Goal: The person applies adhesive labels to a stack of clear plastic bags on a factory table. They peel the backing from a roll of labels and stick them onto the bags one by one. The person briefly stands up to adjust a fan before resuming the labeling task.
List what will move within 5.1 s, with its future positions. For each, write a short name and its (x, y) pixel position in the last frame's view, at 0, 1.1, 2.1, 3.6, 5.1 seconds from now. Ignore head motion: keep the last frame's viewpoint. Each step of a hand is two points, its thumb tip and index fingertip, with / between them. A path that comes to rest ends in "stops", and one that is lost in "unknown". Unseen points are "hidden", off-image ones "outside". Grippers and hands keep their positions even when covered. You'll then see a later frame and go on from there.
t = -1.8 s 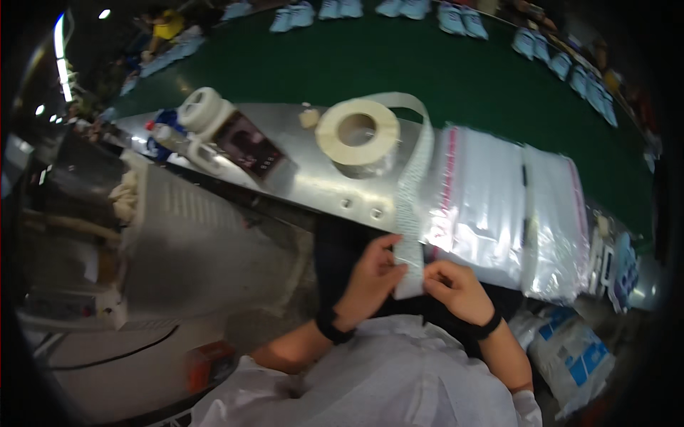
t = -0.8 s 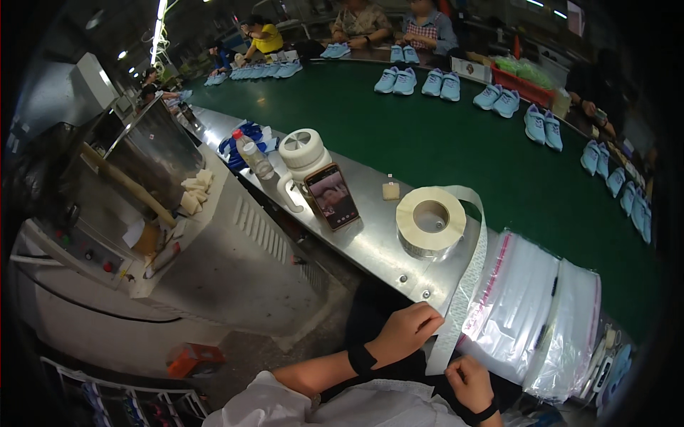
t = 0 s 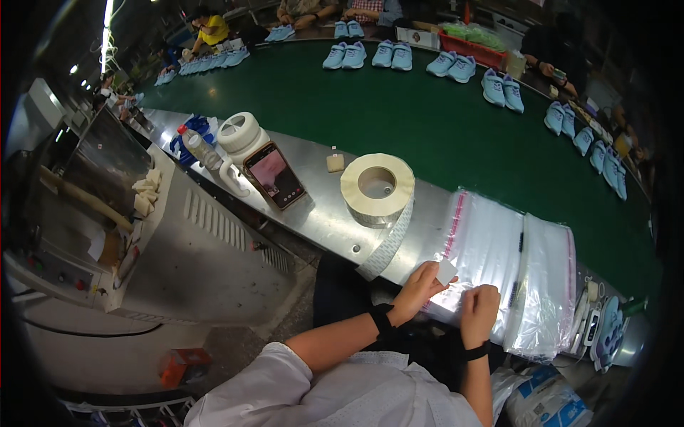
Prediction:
label roll with trailing strip: (391, 241) (391, 241) (415, 251) (384, 232) (419, 254)
clear plastic bag: (481, 256) (545, 278) (545, 289) (545, 289) hidden
clear plastic bag: hidden (479, 265) (479, 265) (486, 255) (542, 283)
small white label: (446, 273) (523, 296) hidden hidden hidden
small white label: hidden hidden (424, 335) (478, 277) hidden
left hand: (437, 263)/(447, 271) (334, 268)/(332, 257) (416, 302)/(413, 284) (485, 276)/(485, 277) (420, 298)/(428, 299)
right hand: (467, 295)/(474, 298) (551, 315)/(545, 318) (435, 328)/(434, 330) (501, 296)/(494, 298) (434, 330)/(432, 325)

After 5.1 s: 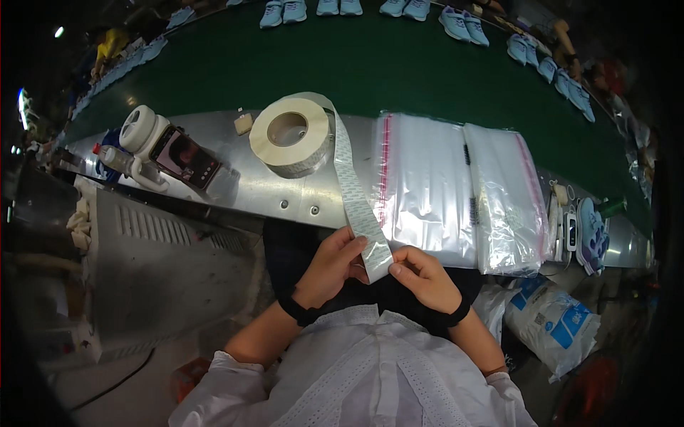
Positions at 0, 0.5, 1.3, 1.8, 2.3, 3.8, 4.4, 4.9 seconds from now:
label roll with trailing strip: (352, 192) (352, 175) (319, 184) (319, 184) (319, 184) (319, 184) (354, 191) (349, 182)
clear plastic bag: (424, 190) (424, 190) (429, 172) (424, 171) (426, 178) (432, 190) (508, 198) (508, 198)
small white label: (378, 268) (362, 254) hidden hidden (431, 192) hidden hidden hidden
left hand: (365, 239)/(375, 239) (370, 254)/(366, 245) (398, 185)/(408, 183) (390, 186)/(401, 190) (418, 185)/(417, 193) (304, 238)/(297, 223) (373, 248)/(381, 246) (365, 247)/(356, 225)
right hand: (393, 270)/(389, 265) (370, 250)/(374, 252) (427, 215)/(439, 214) (421, 207)/(429, 207) (442, 206)/(440, 213) (493, 205)/(485, 210) (453, 263)/(455, 255) (388, 253)/(390, 255)

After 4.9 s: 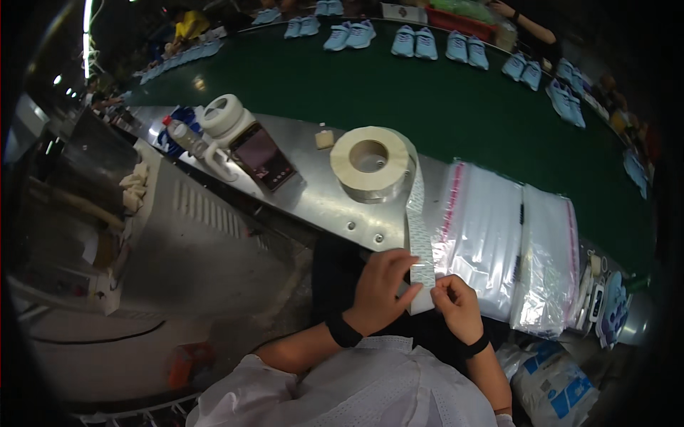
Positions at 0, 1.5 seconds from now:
label roll with trailing strip: (417, 219) (375, 213)
small white label: (422, 300) (477, 244)
left hand: (415, 281)/(414, 260) (473, 232)/(479, 239)
right hand: (433, 291)/(434, 293) (493, 267)/(491, 269)

